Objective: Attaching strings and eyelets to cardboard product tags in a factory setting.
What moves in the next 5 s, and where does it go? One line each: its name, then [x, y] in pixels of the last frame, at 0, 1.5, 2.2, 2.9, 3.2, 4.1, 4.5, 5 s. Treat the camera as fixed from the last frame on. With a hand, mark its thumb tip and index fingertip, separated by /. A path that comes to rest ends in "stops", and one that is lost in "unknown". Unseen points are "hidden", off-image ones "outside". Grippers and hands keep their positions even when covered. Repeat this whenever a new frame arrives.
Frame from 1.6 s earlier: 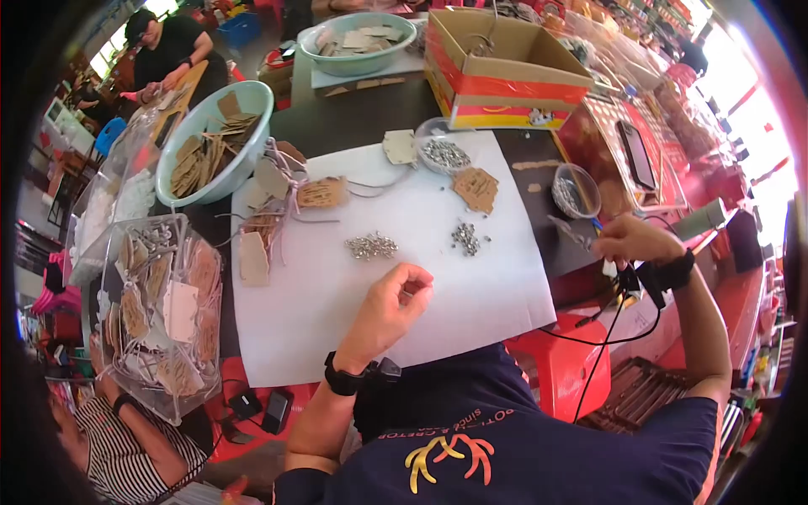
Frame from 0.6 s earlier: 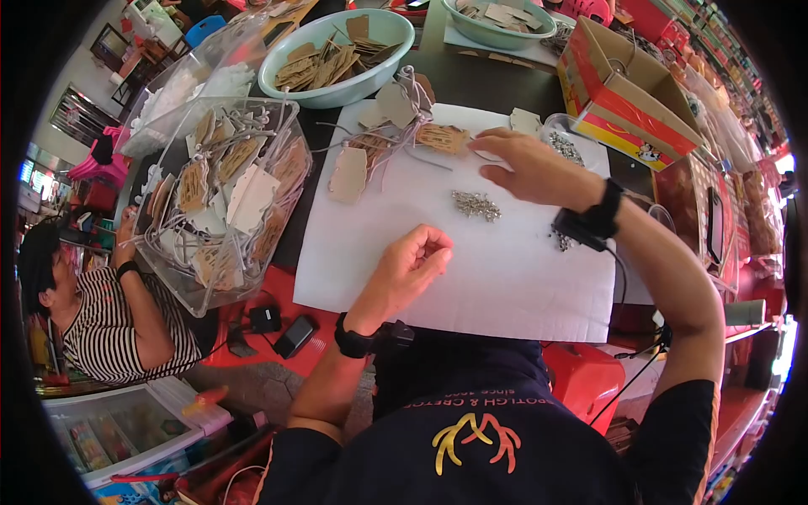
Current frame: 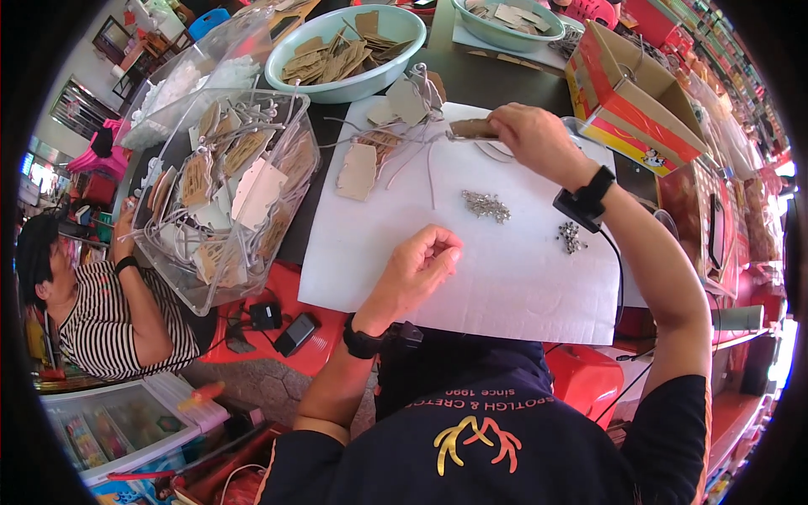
brown and white cardboard tag with grey string: [473, 129] [550, 262] [537, 268] [476, 287] [477, 280] [482, 283] stops
left hand: [457, 254]/[458, 250] [504, 254]/[519, 222] [543, 256]/[535, 241] [473, 274]/[472, 264] [477, 269]/[474, 261] [479, 271]/[479, 263] stops
right hand: [497, 127]/[494, 124] [572, 261]/[554, 256] [556, 271]/[545, 267] [523, 220]/[520, 216] [513, 216]/[516, 214] [545, 254]/[544, 248] [548, 243]/[550, 243] [543, 249]/[545, 247]

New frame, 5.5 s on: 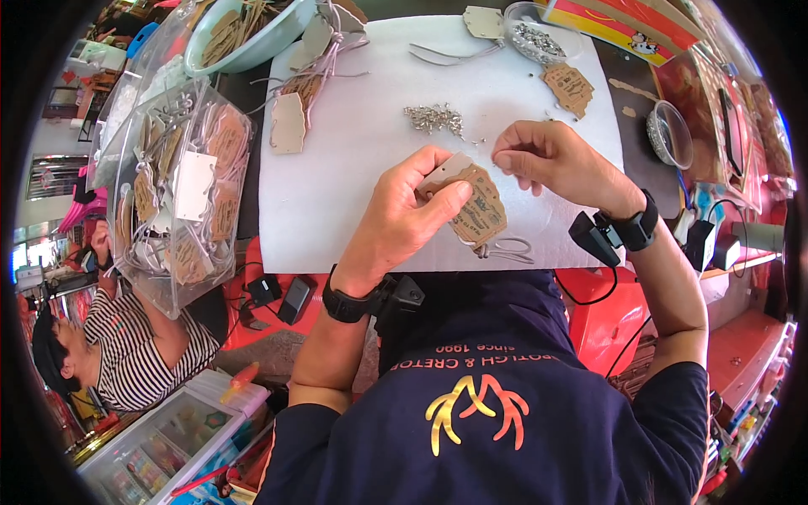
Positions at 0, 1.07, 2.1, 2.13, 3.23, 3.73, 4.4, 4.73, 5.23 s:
brown and white cardboard tag with grey string: [470, 202] [491, 203] [499, 200] [501, 203] [499, 214] [498, 214] [499, 201] [500, 201] [493, 201]
left hand: [469, 188]/[468, 172] [492, 198]/[484, 184] [501, 185]/[493, 177] [501, 187]/[493, 178] [502, 197]/[493, 192] [501, 201]/[492, 194] [502, 182]/[493, 178] [505, 182]/[495, 175] [492, 174]/[492, 167]
right hand: [503, 159]/[503, 161] [513, 171]/[496, 187] [522, 162]/[503, 181] [523, 162]/[505, 182] [517, 180]/[504, 190] [515, 180]/[505, 192] [516, 187]/[506, 177] [518, 185]/[507, 179] [514, 173]/[517, 166]

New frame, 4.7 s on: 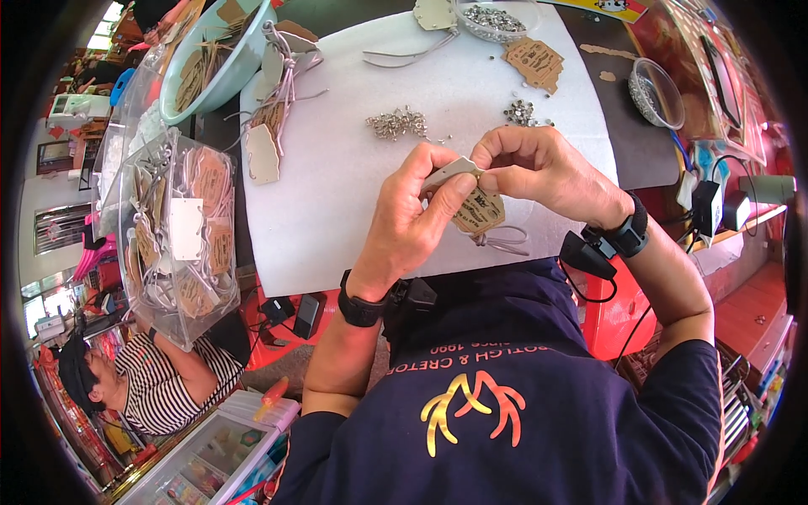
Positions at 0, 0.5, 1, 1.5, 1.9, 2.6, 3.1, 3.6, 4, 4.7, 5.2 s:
brown and white cardboard tag with grey string: [470, 199] [463, 201] [453, 195] [455, 197] [457, 198] [456, 198] [458, 192] [448, 199] stops
left hand: [470, 180]/[462, 173] [457, 173]/[459, 165] [450, 176]/[452, 163] [453, 177]/[454, 166] [453, 181]/[455, 167] [453, 180]/[451, 168] [449, 172]/[450, 159] [435, 176]/[437, 163] stops
right hand: [486, 180]/[476, 175] [479, 168]/[483, 160] [483, 284]/[473, 271] [458, 325]/[438, 298] [463, 366]/[430, 325] [430, 449]/[375, 383] outside/[347, 422] [583, 145]/[584, 148] [564, 127]/[567, 123] [571, 114]/[572, 111] [558, 129]/[559, 124]

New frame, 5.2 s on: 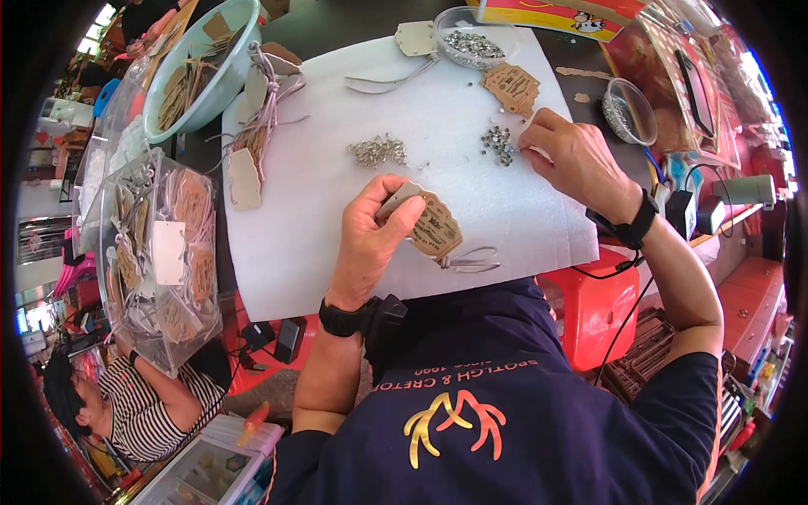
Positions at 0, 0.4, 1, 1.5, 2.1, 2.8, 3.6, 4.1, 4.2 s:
brown and white cardboard tag with grey string: [429, 222] [443, 212] [441, 213] [448, 218] [500, 216] [610, 181] stops
left hand: [415, 200]/[418, 192] [435, 190]/[434, 180] [434, 191]/[434, 180] [441, 198]/[437, 187] [465, 209]/[454, 188] [433, 206]/[426, 194] stops
right hand: [534, 152]/[535, 147] [508, 184]/[509, 174] [457, 199]/[461, 189] [457, 198]/[462, 191] [516, 193]/[510, 189] [628, 171]/[636, 180] [629, 171]/[630, 179] [613, 193]/[627, 183] [628, 193]/[627, 185]

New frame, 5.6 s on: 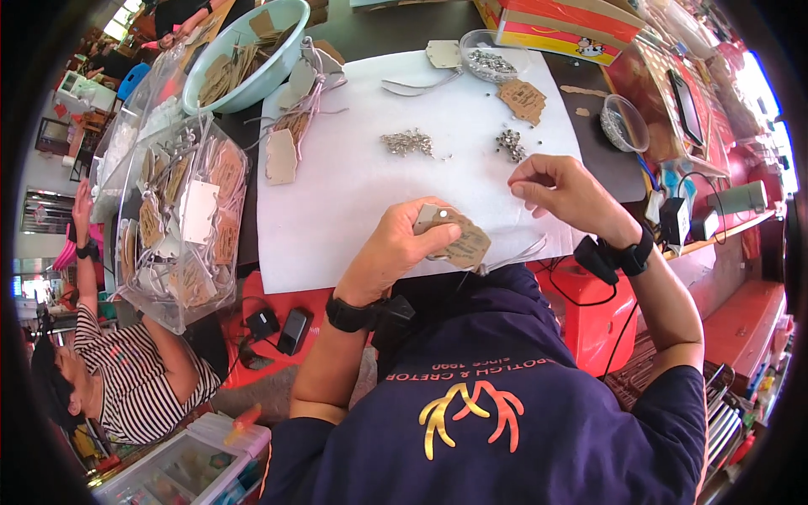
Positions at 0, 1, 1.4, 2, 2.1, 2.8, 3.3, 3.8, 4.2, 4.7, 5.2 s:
brown and white cardboard tag with grey string: [456, 237] [456, 193] [474, 181] [480, 183] [479, 184] [479, 189] [478, 200] [472, 196] [469, 191] [471, 189] [470, 197]
left hand: [458, 226]/[463, 220] [454, 182]/[459, 176] [473, 171]/[473, 164] [480, 170]/[478, 168] [480, 171]/[477, 169] [481, 181]/[475, 175] [481, 193]/[478, 184] [476, 189]/[472, 183] [474, 184]/[469, 179] [473, 186]/[467, 179] [481, 195]/[485, 190]
right hand: [515, 189]/[513, 191] [480, 164]/[477, 163] [496, 170]/[486, 165] [503, 171]/[491, 158] [502, 172]/[490, 159] [502, 178]/[488, 166] [500, 192]/[492, 179] [497, 187]/[483, 174] [494, 183]/[483, 161] [496, 185]/[474, 140] [497, 195]/[498, 172]

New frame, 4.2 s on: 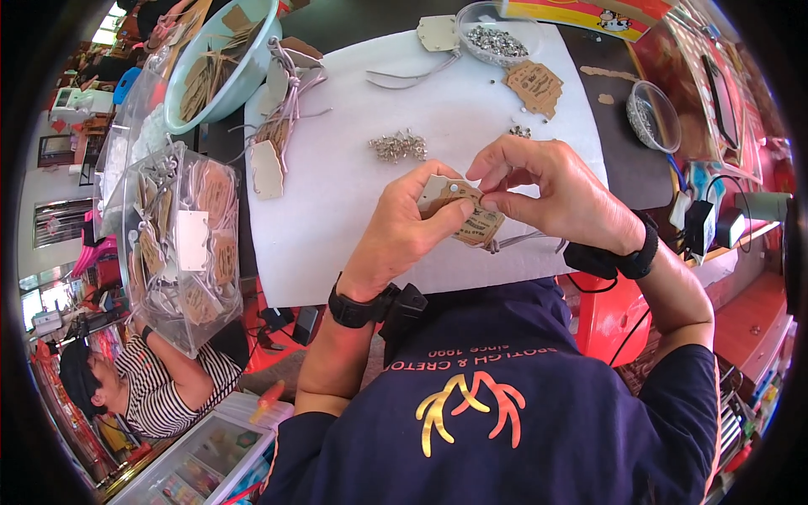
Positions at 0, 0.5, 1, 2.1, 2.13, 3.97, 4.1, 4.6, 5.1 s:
brown and white cardboard tag with grey string: [465, 212] [468, 208] [467, 216] [463, 210] [463, 210] [469, 199] [472, 201] [608, 191] [634, 178]
left hand: [471, 205]/[466, 195] [470, 205]/[465, 193] [479, 217]/[485, 208] [468, 202]/[474, 195] [468, 202]/[474, 195] [476, 192]/[477, 183] [480, 193]/[477, 181] [483, 203]/[472, 167] [480, 205]/[471, 178]
right hand: [495, 202]/[482, 175] [496, 206]/[471, 149] [499, 212]/[502, 182] [567, 153]/[568, 149] [567, 155]/[569, 150] [493, 193]/[495, 183] [496, 194]/[496, 184] [629, 181]/[623, 189] [649, 175]/[650, 186]

